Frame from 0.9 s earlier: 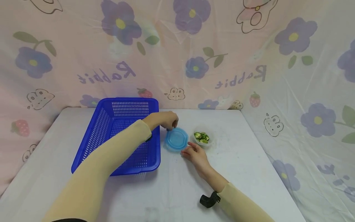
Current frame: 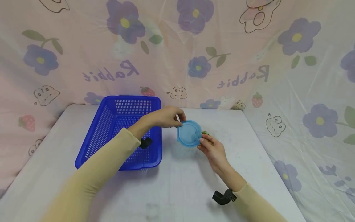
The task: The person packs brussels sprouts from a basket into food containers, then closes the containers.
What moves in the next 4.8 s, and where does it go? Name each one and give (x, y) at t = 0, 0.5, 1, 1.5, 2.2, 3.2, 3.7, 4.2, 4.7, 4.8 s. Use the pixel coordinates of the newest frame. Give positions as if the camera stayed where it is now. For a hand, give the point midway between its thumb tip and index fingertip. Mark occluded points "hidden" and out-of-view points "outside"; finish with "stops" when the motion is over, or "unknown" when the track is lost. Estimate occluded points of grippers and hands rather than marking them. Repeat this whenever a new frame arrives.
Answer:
translucent blue container lid: (189, 134) (205, 130) (215, 131) (216, 134) (210, 130) (205, 133) stops
left hand: (185, 125) (200, 121) (208, 125) (208, 128) (202, 127) (199, 132) stops
right hand: (203, 138) (220, 132) (229, 129) (227, 128) (222, 128) (216, 132) stops

